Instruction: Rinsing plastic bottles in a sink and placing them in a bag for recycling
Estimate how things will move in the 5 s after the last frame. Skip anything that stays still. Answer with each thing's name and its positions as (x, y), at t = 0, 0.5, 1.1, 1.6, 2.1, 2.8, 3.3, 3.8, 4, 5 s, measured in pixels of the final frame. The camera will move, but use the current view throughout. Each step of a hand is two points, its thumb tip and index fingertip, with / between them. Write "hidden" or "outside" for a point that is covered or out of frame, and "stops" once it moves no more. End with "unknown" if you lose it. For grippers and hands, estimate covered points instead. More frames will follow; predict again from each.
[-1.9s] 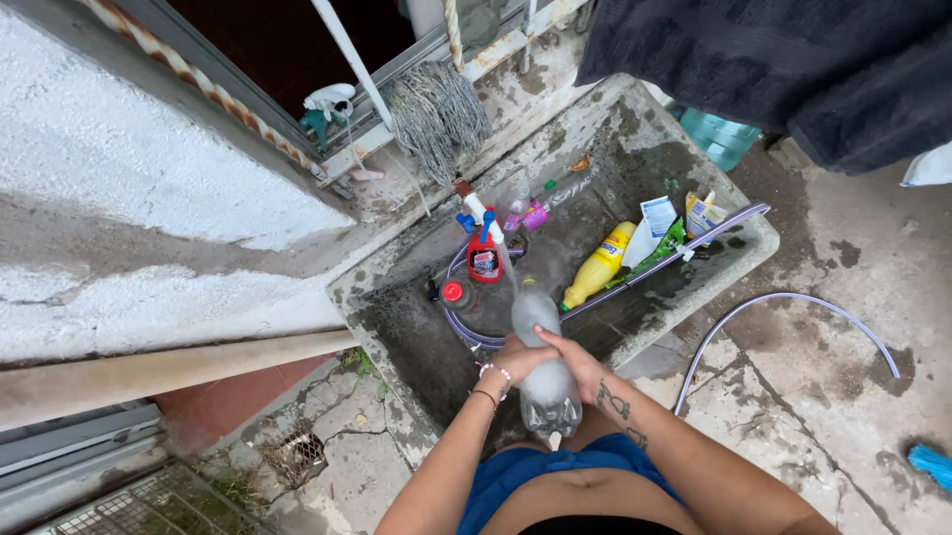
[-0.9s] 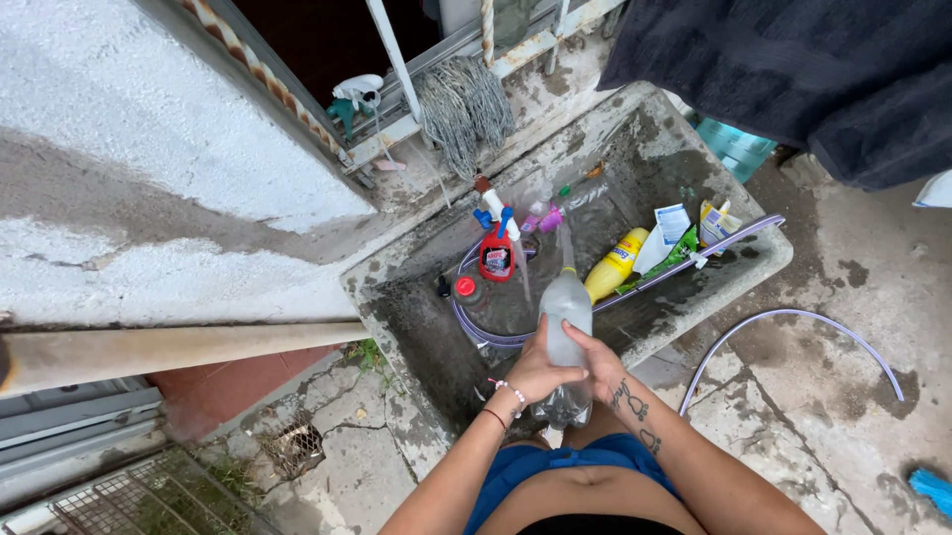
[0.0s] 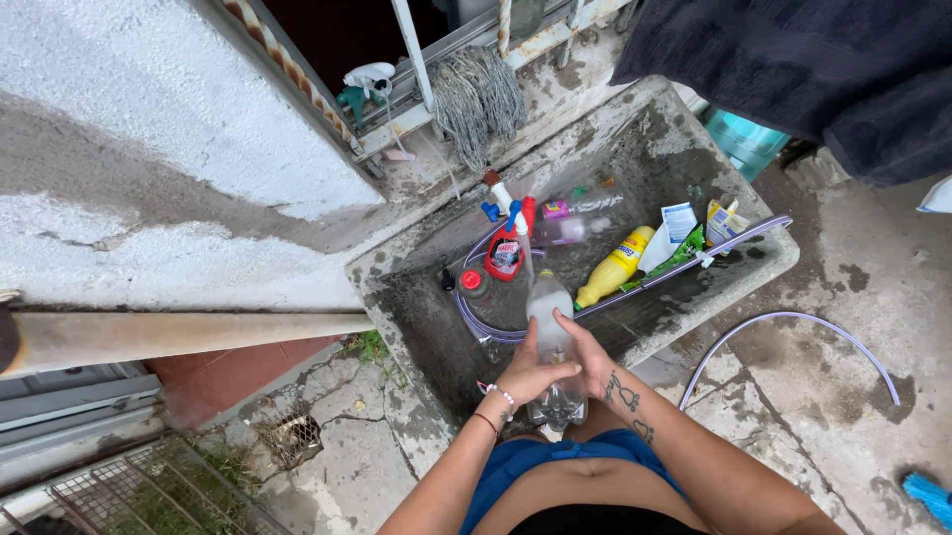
large clear plastic bottle: (553, 351) (540, 352) (538, 351) (535, 329) (520, 309) (521, 294) (539, 288) (546, 297) (541, 307) (533, 313)
yellow bottle cap: hidden hidden hidden hidden hidden hidden hidden (586, 303) (580, 314) (571, 321)
left hand: (590, 375)/(536, 318) (576, 369)/(519, 321) (571, 361)/(515, 322) (533, 358)/(500, 332) (491, 394)/(486, 388) (488, 395)/(486, 389) (458, 385)/(451, 391) (486, 399)/(476, 393) (498, 407)/(486, 397) (487, 421)/(473, 414)
right hand: (550, 312)/(532, 342) (535, 309)/(521, 340) (533, 308)/(521, 343) (512, 294)/(538, 297) (509, 307)/(541, 279) (506, 299)/(542, 272) (542, 279)/(570, 258) (574, 270)/(570, 268) (567, 281)/(564, 281) (564, 281)/(565, 292)

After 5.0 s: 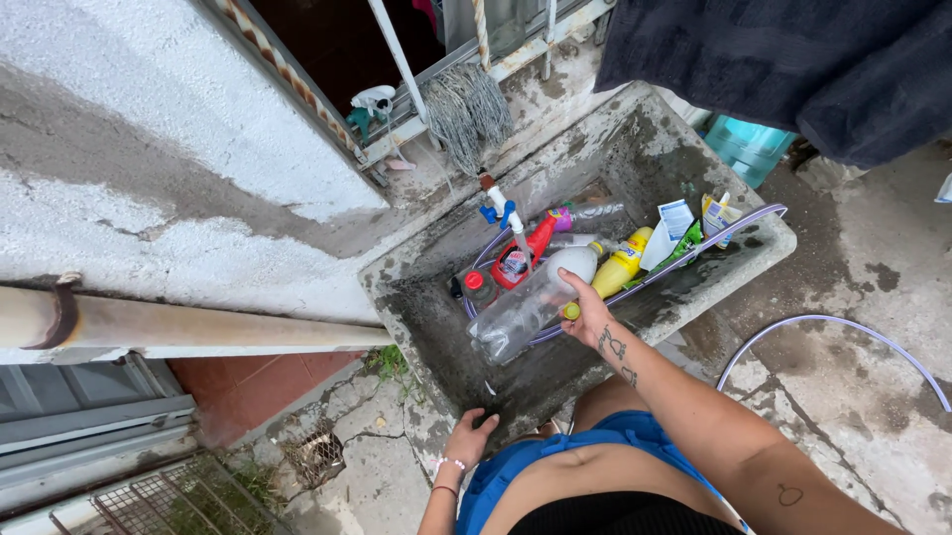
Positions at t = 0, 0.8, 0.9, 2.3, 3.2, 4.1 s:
large clear plastic bottle: (533, 305) (509, 333) (512, 323) (462, 340) (456, 324) (487, 310)
yellow bottle cap: (570, 311) hidden hidden (594, 348) (535, 258) (571, 227)
left hand: (495, 415)/(483, 411) (529, 345)/(470, 293) (524, 326)/(483, 284) (503, 358)/(480, 342) (452, 320)/(454, 327) (469, 312)/(488, 318)
right hand: (559, 271)/(563, 284) (524, 287)/(495, 320) (524, 291)/(500, 323) (591, 349)/(583, 332) (540, 261)/(534, 246) (581, 238)/(568, 220)

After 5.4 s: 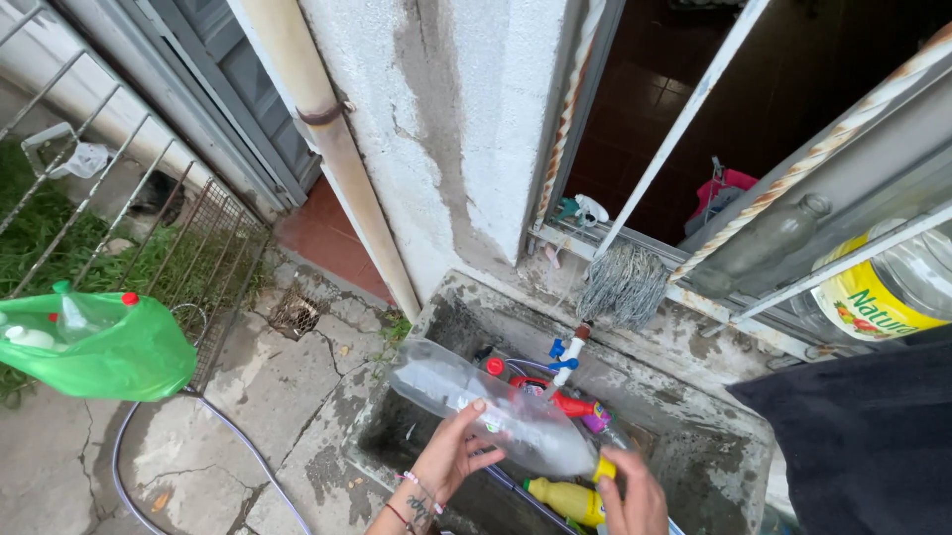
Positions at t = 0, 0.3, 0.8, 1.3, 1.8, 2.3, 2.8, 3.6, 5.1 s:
large clear plastic bottle: (494, 413) (479, 411) (418, 347) (210, 300) (47, 319) (58, 362) (49, 356) stops
yellow bottle cap: (604, 470) (598, 462) (491, 452) (300, 367) (110, 286) (72, 328) (38, 366) stops
left hand: (483, 400)/(489, 401) (483, 416)/(478, 410) (403, 397)/(395, 362) (180, 308)/(205, 300) (133, 386)/(141, 385) (102, 400)/(108, 400) (96, 402)/(92, 385) (296, 393)/(306, 384) (589, 482)/(614, 424)
right hand: (620, 472)/(615, 442) (612, 459)/(590, 448) (505, 425)/(491, 419) (295, 333)/(299, 336) (87, 296)/(90, 276) (73, 372)/(70, 376) (130, 380)/(118, 362) (503, 527)/(512, 514) (660, 427)/(658, 465)

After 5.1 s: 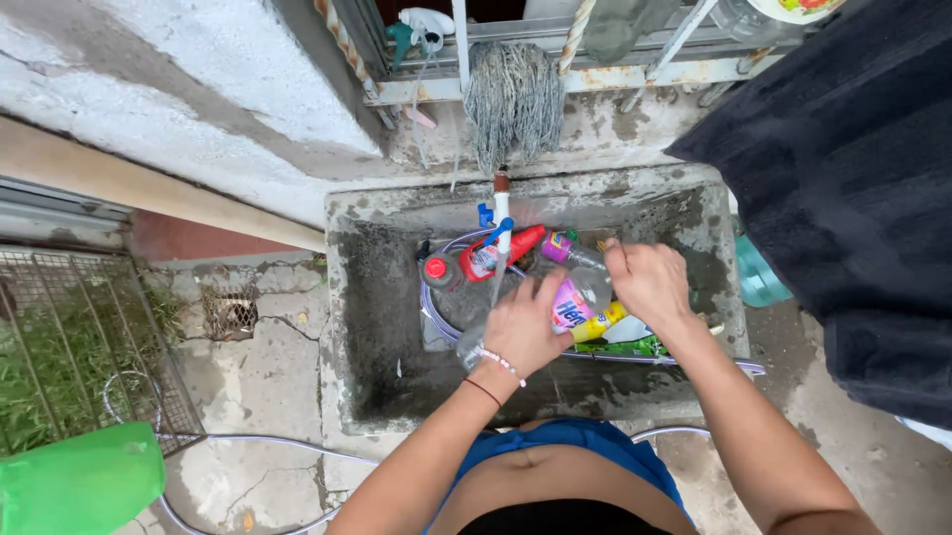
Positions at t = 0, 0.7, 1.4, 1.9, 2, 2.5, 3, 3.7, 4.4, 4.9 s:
clear bottle with light pink Heroe label: (538, 315) (514, 308) (490, 324) (477, 299) (475, 303) (487, 372) (466, 374) (480, 402) (489, 359) (495, 334)
small translucent bottle cap: hidden hidden hidden hidden hidden hidden (525, 326) (566, 351) (602, 249) (575, 308)
left hand: (564, 338)/(562, 272) (533, 332)/(524, 272) (508, 341)/(523, 301) (498, 293)/(512, 278) (499, 300)/(512, 285) (502, 395)/(514, 355) (489, 394)/(500, 353) (483, 428)/(514, 406) (491, 386)/(529, 327) (494, 338)/(501, 298)
right hand: (607, 248)/(620, 281) (553, 235)/(566, 267) (550, 310)/(558, 318) (550, 326)/(553, 315) (550, 330)/(552, 321) (552, 347)/(553, 349) (526, 322)/(518, 309) (551, 372)/(528, 341) (608, 264)/(600, 209) (569, 306)/(562, 287)

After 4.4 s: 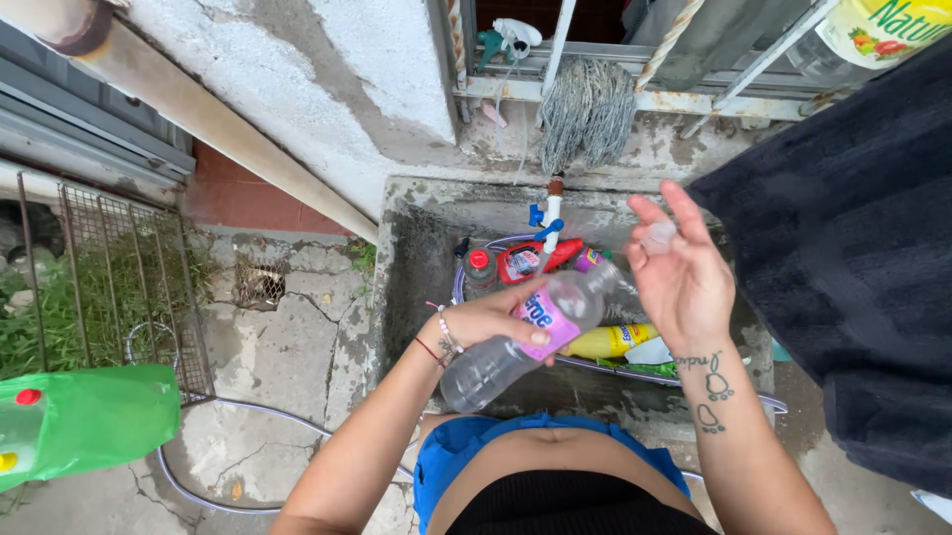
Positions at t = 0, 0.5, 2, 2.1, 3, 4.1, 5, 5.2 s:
clear bottle with light pink Heroe label: (528, 334) (533, 316) (541, 300) (541, 300) (555, 297) (555, 306) stops
small translucent bottle cap: (657, 236) (609, 309) hidden hidden hidden hidden hidden hidden
left hand: (538, 345)/(575, 304) (540, 309)/(549, 277) (529, 262)/(504, 252) (524, 258)/(501, 251) (547, 256)/(535, 243) (542, 273)/(538, 270) (535, 285)/(539, 290) (543, 287)/(541, 286)
right hand: (662, 249)/(660, 200) (604, 305)/(598, 288) (571, 283)/(566, 281) (572, 285)/(567, 280) (554, 316)/(575, 274) (541, 307)/(571, 281) (544, 284)/(562, 283) (544, 287)/(559, 284)

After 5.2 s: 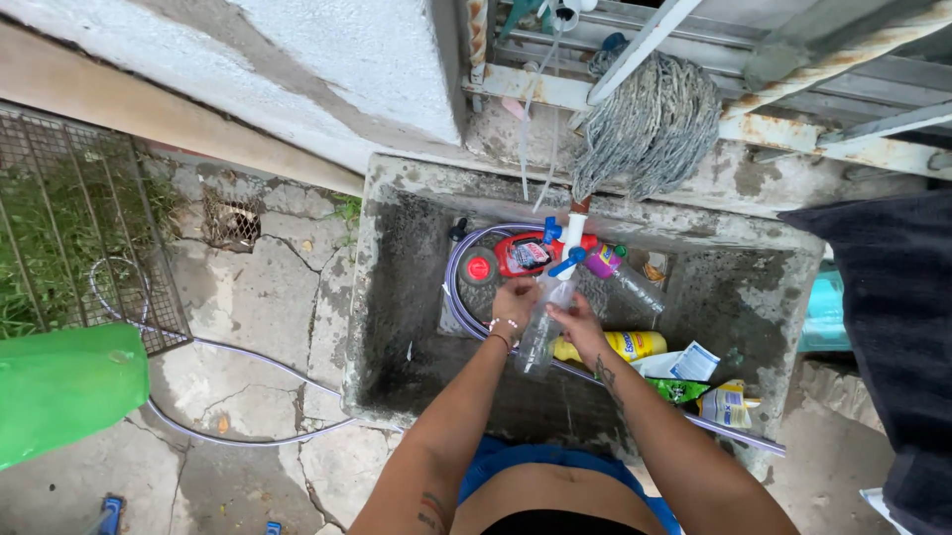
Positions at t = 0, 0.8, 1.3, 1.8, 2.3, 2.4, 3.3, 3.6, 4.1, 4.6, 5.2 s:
clear bottle with light pink Heroe label: (546, 320) (547, 302) (533, 292) (529, 297) (532, 296) (533, 294) (525, 288) (526, 284) (527, 292) stops
clear bottle with magenta label: (623, 276) (623, 276) (623, 276) (623, 276) (623, 276) (623, 276) (610, 279) (608, 283) (639, 291) (660, 330) (642, 320)
left hand: (541, 290)/(539, 286) (554, 297)/(548, 275) (540, 301)/(535, 276) (538, 312)/(535, 294) (538, 308)/(535, 284) (537, 309)/(535, 285) (530, 310)/(533, 280) (536, 307)/(539, 277) (534, 313)/(528, 271) (550, 297)/(542, 275) (548, 312)/(518, 275)
right hand: (543, 304)/(560, 293) (536, 318)/(562, 284) (604, 344)/(608, 348) (591, 287)/(592, 272) (585, 221)/(602, 216) (582, 221)/(596, 211) (611, 299)/(625, 275) (618, 302)/(626, 289) (652, 322)/(665, 302) (648, 354)/(676, 334) (629, 352)/(653, 320)

